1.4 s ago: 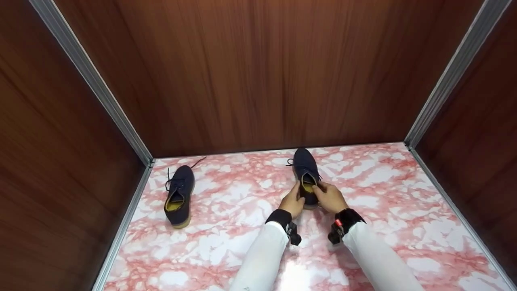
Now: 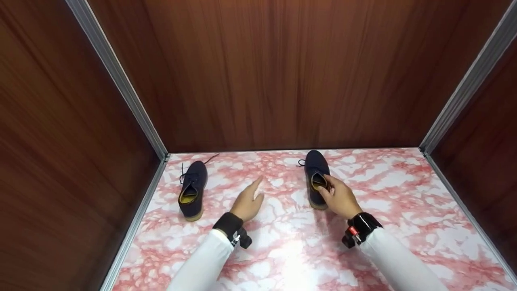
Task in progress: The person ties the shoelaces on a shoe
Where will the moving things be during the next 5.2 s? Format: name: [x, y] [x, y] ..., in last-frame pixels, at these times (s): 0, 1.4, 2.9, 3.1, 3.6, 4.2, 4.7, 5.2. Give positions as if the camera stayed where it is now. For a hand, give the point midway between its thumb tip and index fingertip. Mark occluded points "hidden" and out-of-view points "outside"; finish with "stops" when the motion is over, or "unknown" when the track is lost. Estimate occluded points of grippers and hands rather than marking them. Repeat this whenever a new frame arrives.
navy shoe with yellow lining and dark laces: [193, 189] [193, 190] [230, 199] [238, 202] [255, 207] [278, 210] [287, 218] [288, 218]
left hand: [267, 181] [185, 194] [221, 210] [228, 213] [245, 218] [270, 221] [280, 223] [282, 224]
right hand: [325, 178] [280, 191] [252, 203] [254, 202] [264, 206] [290, 210] [299, 220] [299, 222]

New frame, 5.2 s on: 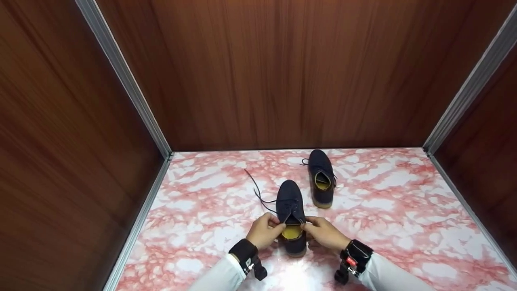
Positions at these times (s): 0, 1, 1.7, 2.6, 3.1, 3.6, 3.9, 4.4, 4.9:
left hand: [286, 222] [287, 221] [284, 210] [281, 208] [280, 199] [276, 190] [276, 187] [282, 180] [297, 180]
right hand: [303, 221] [307, 221] [304, 202] [307, 202] [309, 188] [315, 178] [319, 174] [323, 172] [326, 173]

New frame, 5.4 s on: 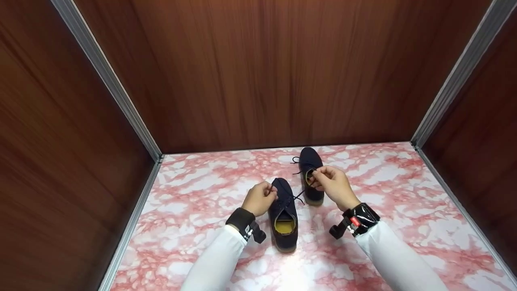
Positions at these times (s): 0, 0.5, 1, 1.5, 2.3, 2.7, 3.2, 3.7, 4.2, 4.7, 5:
left hand: [280, 189] [280, 187] [290, 190] [294, 194] [291, 196] [288, 197] [287, 198] [287, 196] [286, 195] [284, 191] [281, 187]
right hand: [317, 171] [315, 169] [306, 168] [298, 165] [293, 171] [301, 179] [303, 196] [301, 202] [304, 204] [309, 203] [312, 203]

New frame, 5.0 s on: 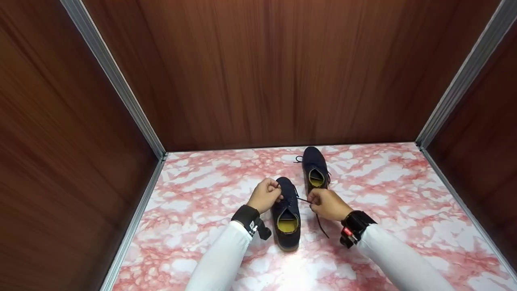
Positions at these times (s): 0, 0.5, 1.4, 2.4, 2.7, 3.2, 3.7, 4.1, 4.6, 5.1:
left hand: [284, 186] [287, 185] [285, 190] [286, 190] [289, 189] [288, 189] [283, 193] [282, 196] stops
right hand: [315, 202] [323, 201] [328, 197] [316, 187] [311, 184] [300, 192] [295, 207] [299, 211] [294, 209] [307, 196]

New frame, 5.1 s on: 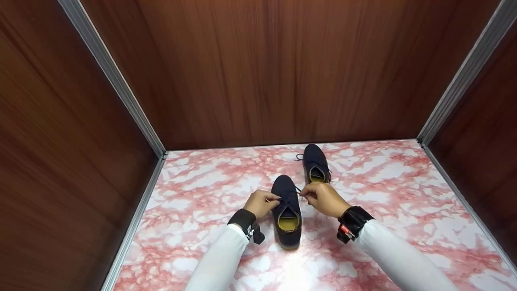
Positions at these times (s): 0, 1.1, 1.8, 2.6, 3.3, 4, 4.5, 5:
left hand: [284, 198] [290, 197] [291, 198] [285, 193] [276, 182] [269, 177] [275, 185] [274, 184]
right hand: [308, 195] [300, 194] [297, 195] [309, 189] [322, 170] [324, 165] [325, 164] [314, 165]

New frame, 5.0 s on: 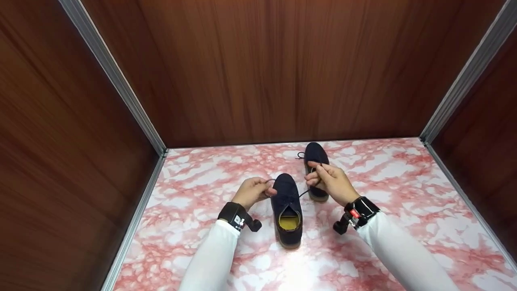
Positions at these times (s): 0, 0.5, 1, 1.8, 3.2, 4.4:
left hand: [275, 183] [266, 171] [265, 173] [254, 189] [254, 195] [266, 199]
right hand: [316, 163] [316, 169] [325, 159] [343, 170] [343, 183] [344, 186]

